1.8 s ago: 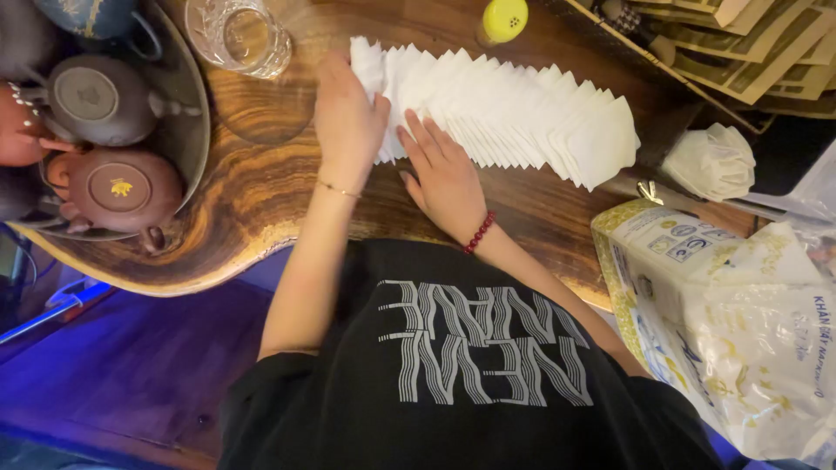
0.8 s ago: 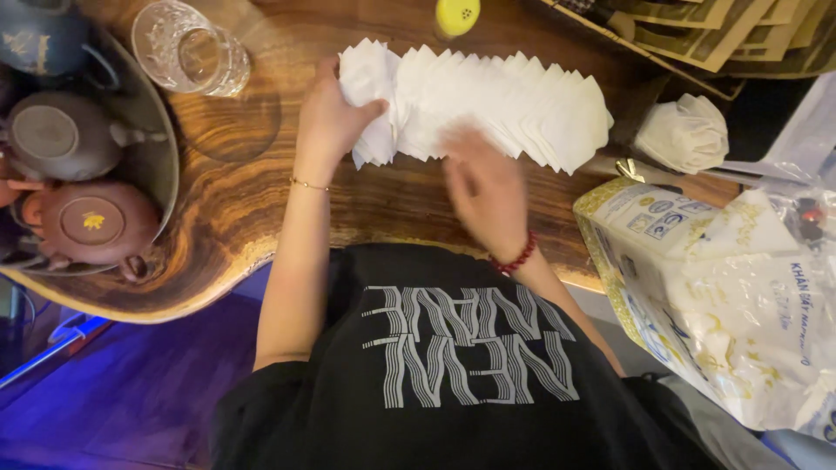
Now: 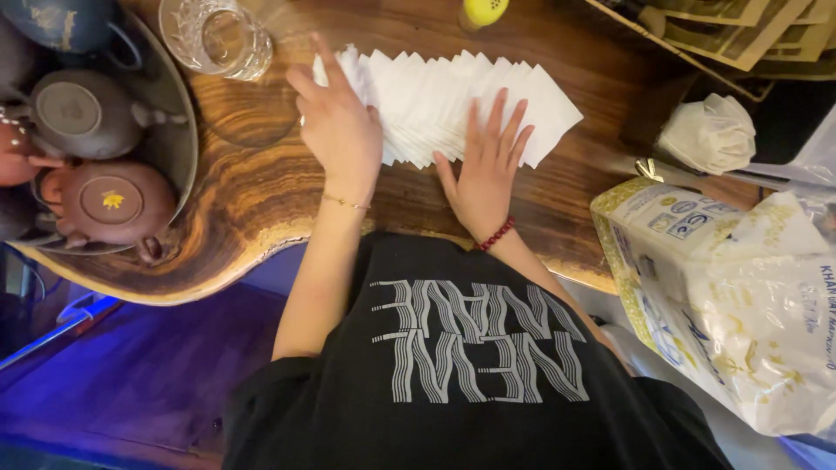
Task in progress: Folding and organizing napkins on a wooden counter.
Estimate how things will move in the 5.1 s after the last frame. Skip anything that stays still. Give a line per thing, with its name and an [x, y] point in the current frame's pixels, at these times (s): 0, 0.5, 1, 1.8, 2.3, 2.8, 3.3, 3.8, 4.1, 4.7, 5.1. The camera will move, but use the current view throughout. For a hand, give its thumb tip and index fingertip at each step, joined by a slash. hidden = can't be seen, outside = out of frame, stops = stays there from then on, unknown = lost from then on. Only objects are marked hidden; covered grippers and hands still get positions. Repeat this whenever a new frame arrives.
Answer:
large bunch of white napkins: [444, 108] [449, 111] [461, 110] [487, 116] [487, 115] [503, 116] [502, 116] [520, 122] [516, 119] [493, 135] [523, 147]
left hand: [368, 112]/[308, 34] [355, 90]/[322, 22] [396, 100]/[359, 34] [427, 112]/[371, 52] [432, 105]/[393, 36] [496, 112]/[488, 50] [467, 116]/[438, 36] [484, 112]/[487, 47] [502, 106]/[494, 48] [489, 124]/[444, 45] [517, 144]/[471, 62]
right hand: [438, 149]/[488, 102] [390, 177]/[393, 152] [399, 167]/[406, 136] [465, 173]/[468, 136] [449, 187]/[456, 138] [456, 194]/[464, 151] [460, 189]/[471, 162] [516, 152]/[532, 127] [510, 111]/[522, 103] [509, 134]/[532, 113] [510, 166]/[570, 129]

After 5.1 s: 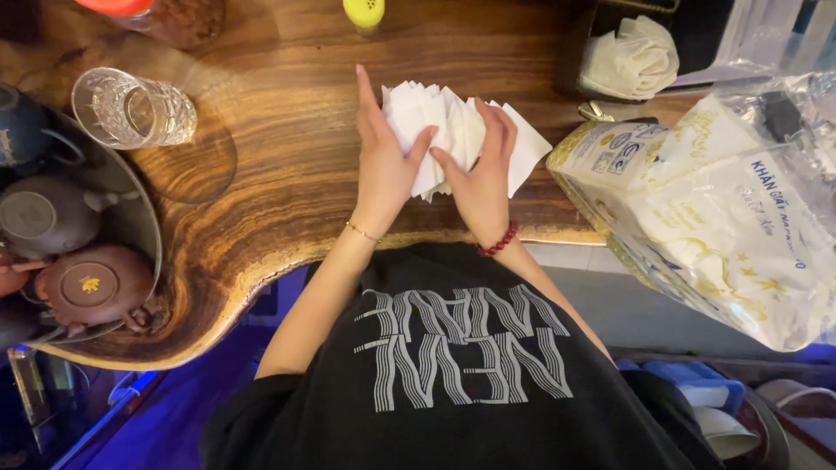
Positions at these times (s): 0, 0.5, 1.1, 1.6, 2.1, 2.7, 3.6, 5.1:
large bunch of white napkins: [438, 133] [445, 139] [466, 135] [480, 137] [466, 142] [453, 159] [457, 153] [410, 164]
left hand: [433, 132]/[354, 70] [433, 133]/[364, 75] [452, 140]/[416, 82] [482, 161]/[467, 95] [420, 173]/[385, 120] [466, 166]/[435, 121] [443, 165]/[420, 116] [405, 204]/[397, 167]
right hand: [435, 154]/[476, 103] [470, 153]/[498, 103] [463, 164]/[475, 136] [472, 152]/[469, 141] [436, 156]/[485, 126] [467, 166]/[462, 143] [464, 147]/[493, 133] [455, 176]/[470, 122]

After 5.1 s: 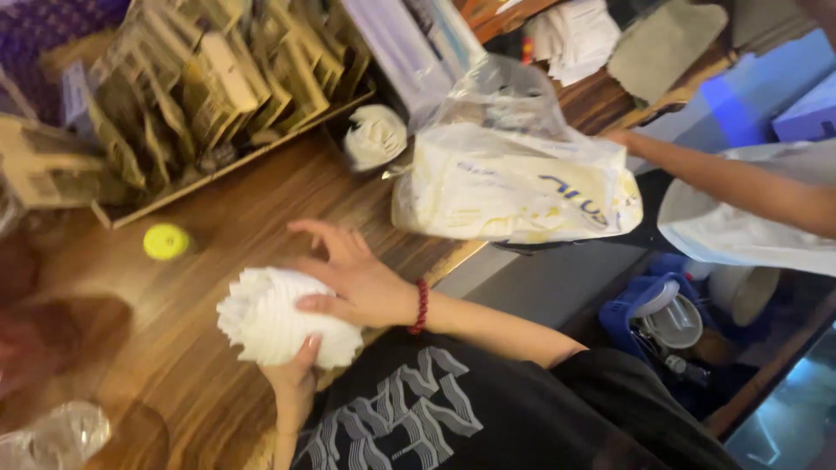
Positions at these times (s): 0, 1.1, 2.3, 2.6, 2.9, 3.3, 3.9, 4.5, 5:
large bunch of white napkins: [285, 317] [274, 339] [269, 323] [307, 295] [315, 288] [314, 285] [311, 302] [316, 309] [311, 311]
small bunch of white napkins: [375, 136] [372, 139] [329, 195] [337, 183] [348, 183] stops
dark woven napkin holder: [355, 149] [352, 152] [316, 294] hidden hidden hidden [319, 322] [320, 335] [311, 309]
left hand: [317, 340]/[294, 316] [315, 356]/[228, 330] [317, 333]/[273, 327] [349, 313]/[263, 290] [357, 303]/[271, 285] [356, 298]/[264, 279] [341, 316]/[274, 298] [344, 332]/[267, 294] [343, 319]/[268, 285]
right hand: [303, 313]/[286, 268] [376, 174]/[361, 152] [306, 231]/[285, 199] [339, 227]/[324, 188] [363, 308]/[332, 247] [324, 304]/[312, 250] [329, 327]/[319, 264] [325, 368]/[316, 254] [309, 337]/[291, 310]

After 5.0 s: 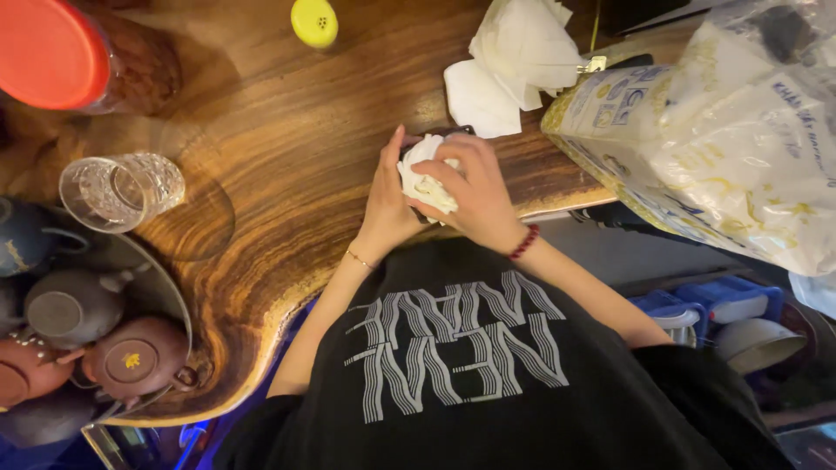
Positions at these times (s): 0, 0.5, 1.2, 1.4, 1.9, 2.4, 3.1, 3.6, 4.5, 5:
large bunch of white napkins: [431, 178] [584, 216] hidden hidden hidden hidden hidden hidden hidden hidden
small bunch of white napkins: [525, 46] [525, 46] [525, 46] [525, 46] [525, 46] [525, 46] [489, 68] [429, 114] [384, 133] [358, 152]
dark woven napkin holder: [438, 176] [668, 276] outside outside hidden hidden hidden hidden hidden hidden
left hand: [448, 201]/[399, 127] [560, 299]/[549, 98] outside outside unknown
right hand: [418, 204]/[421, 168] [576, 312]/[687, 171] outside outside outside [544, 111]/[612, 32] [475, 111]/[505, 46] [420, 172]/[433, 112] [368, 197]/[383, 156] [380, 192]/[395, 144]

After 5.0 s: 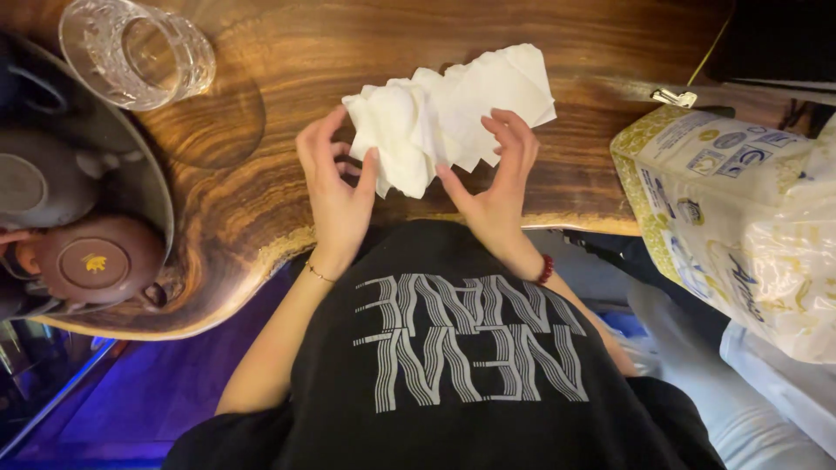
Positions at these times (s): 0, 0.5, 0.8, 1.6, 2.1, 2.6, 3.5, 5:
small bunch of white napkins: [444, 117] [449, 120] [447, 119] [456, 112] [455, 110] [434, 113] [425, 117] [412, 115]
left hand: [375, 154]/[339, 109] [353, 155]/[361, 128] [384, 171]/[369, 127] [423, 169]/[394, 123] [396, 162]/[360, 112] [355, 155]/[326, 121] [354, 148]/[350, 109] [387, 155]/[314, 88]
right hand: [446, 167]/[487, 123] [414, 173]/[446, 109] [415, 174]/[443, 126] [471, 142]/[494, 107] [447, 156]/[433, 136] [411, 151]/[411, 118] [431, 153]/[369, 128] [400, 160]/[396, 118]

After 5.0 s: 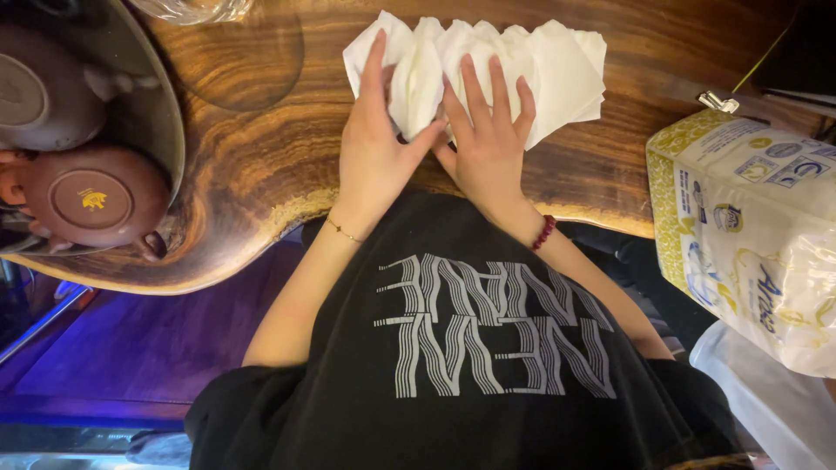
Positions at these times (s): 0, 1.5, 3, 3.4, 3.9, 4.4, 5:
small bunch of white napkins: [470, 81] [369, 88] [317, 104] [319, 107] [315, 108] [335, 81] [341, 87]
left hand: [437, 121]/[375, 33] [326, 98]/[309, 68] [287, 120]/[276, 88] [301, 129]/[277, 98] [294, 126]/[259, 86] [324, 105]/[255, 45] [322, 96]/[285, 61]
right hand: [440, 130]/[447, 83] [472, 109]/[462, 94] [329, 124]/[360, 107] [346, 56]/[369, 32] [432, 25]/[453, 23] [378, 85]/[368, 79] [350, 100]/[367, 64]

